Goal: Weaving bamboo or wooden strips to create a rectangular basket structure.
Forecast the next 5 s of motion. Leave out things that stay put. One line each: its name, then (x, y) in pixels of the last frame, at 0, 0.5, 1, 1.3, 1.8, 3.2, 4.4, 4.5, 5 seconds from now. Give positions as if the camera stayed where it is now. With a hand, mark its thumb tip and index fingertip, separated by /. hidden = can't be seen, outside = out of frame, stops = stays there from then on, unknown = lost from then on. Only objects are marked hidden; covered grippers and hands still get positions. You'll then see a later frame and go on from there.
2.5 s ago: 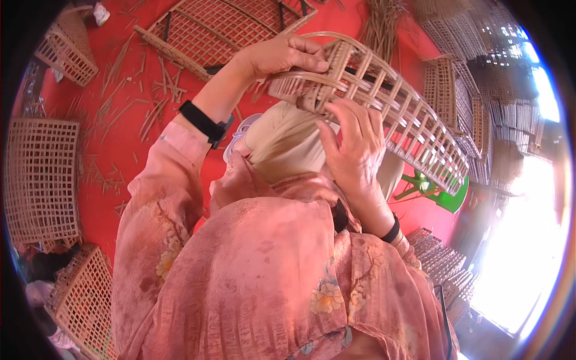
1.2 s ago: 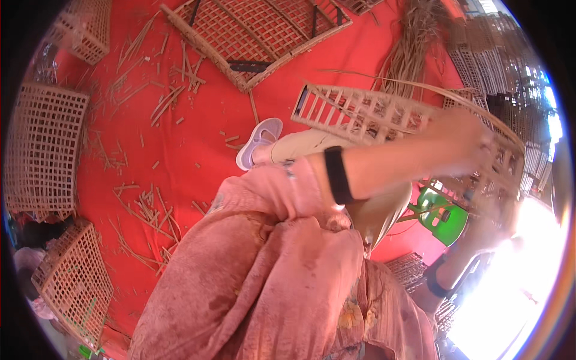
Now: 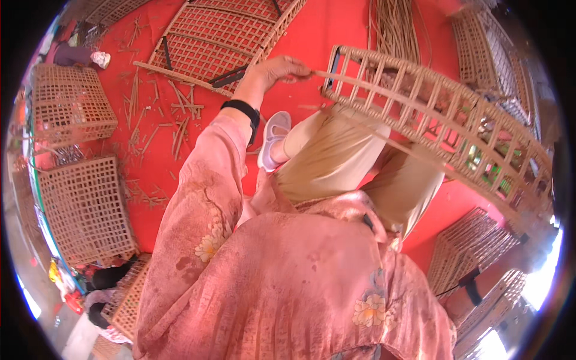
woven lattice basket with loose strip ends: (441, 121) (445, 116) (474, 137) (491, 137) (501, 115) (417, 90) (437, 76) (438, 74) (386, 38)
left hand: (309, 70)/(309, 74) (323, 46)/(329, 60) (329, 67)/(333, 70) (321, 80)/(323, 79) (279, 94)/(276, 97) (246, 42)/(236, 40) (319, 17)/(317, 9) (315, 11)/(312, 2) outside
right hand: (524, 214)/(532, 218) (516, 227)/(523, 233) (524, 237)/(530, 245) (538, 230)/(544, 242) (526, 218)/(547, 221) (293, 106)/(307, 63) (353, 120)/(387, 88) (362, 126)/(395, 96) (454, 175)/(455, 173)

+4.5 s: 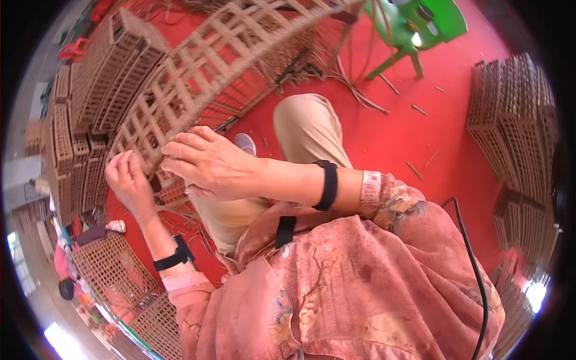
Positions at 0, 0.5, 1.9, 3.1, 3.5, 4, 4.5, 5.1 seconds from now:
woven lattice basket with loose strip ends: (220, 67) (214, 70) (231, 73) (239, 80) (233, 71) (232, 63) (245, 66) (264, 102)
thin curled weaving strip: hidden hidden (382, 91) (441, 64) (409, 92) (432, 124) (452, 157) (452, 157)
left hand: (135, 155)/(132, 151) (111, 153)/(104, 142) (113, 167)/(102, 158) (140, 175)/(125, 164) (127, 169)/(116, 162) (123, 167)/(113, 160) (133, 180)/(118, 171) (129, 227)/(140, 208)
right hand: (193, 184)/(172, 162) (393, 75)/(393, 71) (395, 70)/(393, 68) (509, 69)/(491, 45) (502, 144)/(502, 139) (540, 175)/(552, 181) (379, 19)/(386, 9) (403, 56)/(408, 43)

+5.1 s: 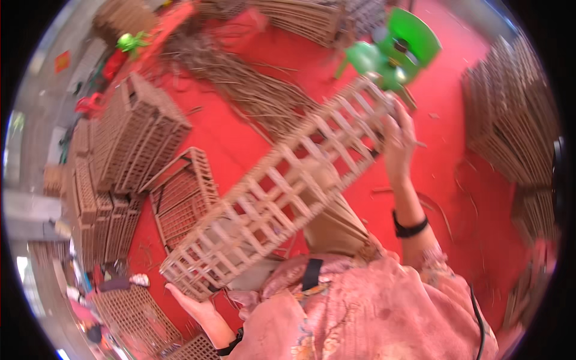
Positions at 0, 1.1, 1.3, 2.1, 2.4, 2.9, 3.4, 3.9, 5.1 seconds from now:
woven lattice basket with loose strip ends: (279, 189) (243, 119) (241, 125) (286, 147) (273, 128) (233, 171) (267, 215) (285, 237) (300, 248)
long flat weaving strip: hidden hidden hidden (339, 132) (415, 120) (456, 216) (455, 141) (417, 207) (391, 239)
left hand: (166, 288)/(174, 271) (202, 161)/(204, 123) (187, 150)/(182, 118) (257, 155)/(259, 135) (271, 153)/(281, 135) (278, 170)/(298, 141) (287, 216)/(312, 197) (344, 254)/(341, 234) (355, 253)/(357, 246)
right hand: (391, 120)/(394, 104) (284, 150)/(295, 100) (361, 69)/(355, 69) (348, 135)/(351, 138) (417, 122)/(415, 124) (520, 249)/(523, 245) (449, 159)/(446, 153) (391, 227)/(393, 218) (398, 239)/(400, 233)

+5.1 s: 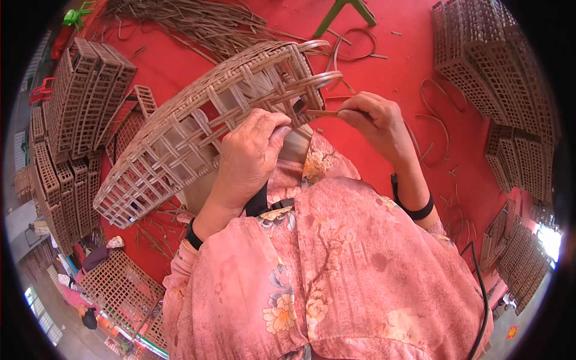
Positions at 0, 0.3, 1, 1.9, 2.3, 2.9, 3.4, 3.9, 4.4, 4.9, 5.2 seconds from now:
woven lattice basket with loose strip ends: (207, 126) (215, 121) (204, 120) (207, 122) (209, 121) (207, 121) (205, 123) (201, 127) (199, 127) (195, 134) (196, 133)
long flat weaving strip: (331, 113) (325, 99) (316, 81) (320, 81) (325, 81) (312, 84) (316, 83) (302, 89) (305, 87) (293, 94) (290, 95)
left hand: (284, 131)/(285, 120) (287, 128)/(288, 117) (297, 96)/(301, 88) (267, 113)/(266, 108) (278, 97)/(279, 94) (268, 113)/(273, 103) (246, 126)/(246, 113) (239, 131)/(235, 123) (221, 144)/(217, 136) (213, 154)/(208, 147) (214, 155)/(205, 149)
right hand: (342, 115)/(345, 110) (337, 100)/(342, 98) (329, 79)/(326, 76) (335, 75)/(339, 74) (353, 76)/(352, 72) (338, 77)/(337, 73) (349, 75)/(349, 71) (337, 75)/(338, 71) (359, 69)/(359, 66) (347, 73)/(348, 70) (342, 72)/(343, 69)

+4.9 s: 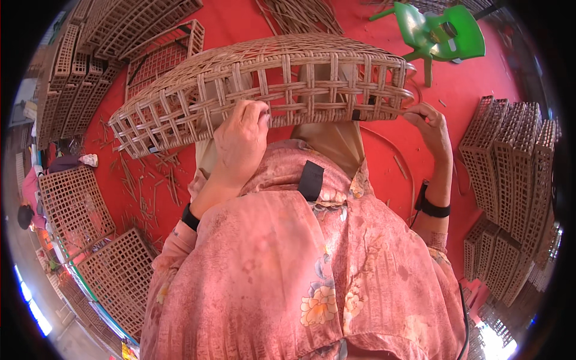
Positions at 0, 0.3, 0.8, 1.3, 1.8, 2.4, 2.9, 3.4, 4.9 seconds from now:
woven lattice basket with loose strip ends: (261, 88) (259, 88) (261, 91) (248, 93) (242, 93) (236, 95) (207, 106) (223, 97) (207, 106)
long flat weaving strip: (364, 107) (361, 107) (355, 107) (327, 108) (325, 108) (307, 106) (148, 162) (226, 132) (202, 132)
left hand: (266, 117)/(266, 108) (263, 119)/(260, 109) (263, 111)/(257, 109) (240, 118)/(233, 115) (237, 121)/(224, 115) (232, 116)/(217, 112) (122, 186)/(108, 196) (213, 127)/(206, 124) (188, 134)/(176, 138)
right hand: (408, 116)/(409, 114) (405, 113)/(406, 111) (406, 116)/(407, 115) (409, 117)/(411, 116) (405, 115)/(406, 116) (398, 101)/(404, 90) (185, 157)/(172, 139) (248, 147)/(252, 143) (223, 132)/(234, 131)

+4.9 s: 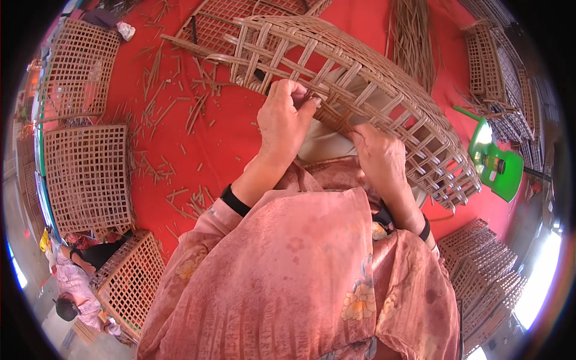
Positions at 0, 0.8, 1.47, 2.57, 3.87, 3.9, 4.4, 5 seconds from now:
woven lattice basket with loose strip ends: (360, 99) (363, 98) (355, 95) (346, 91) (335, 86) stops
long flat weaving strip: (333, 113) (326, 110) (200, 82) (287, 94) (261, 79) stops
left hand: (314, 100)/(299, 92) (297, 94)/(292, 88) (169, 94)/(166, 88) (268, 85)/(266, 73) (250, 72)/(235, 77) (249, 72)/(236, 76) (258, 71)/(242, 72) (253, 70)/(238, 70)
right hand: (354, 133)/(363, 140) (351, 125)/(359, 131) (257, 102)/(253, 72) (302, 107)/(308, 108) (278, 91)/(288, 93) (277, 91)/(288, 92) (280, 91)/(290, 92) (285, 94)/(293, 90)

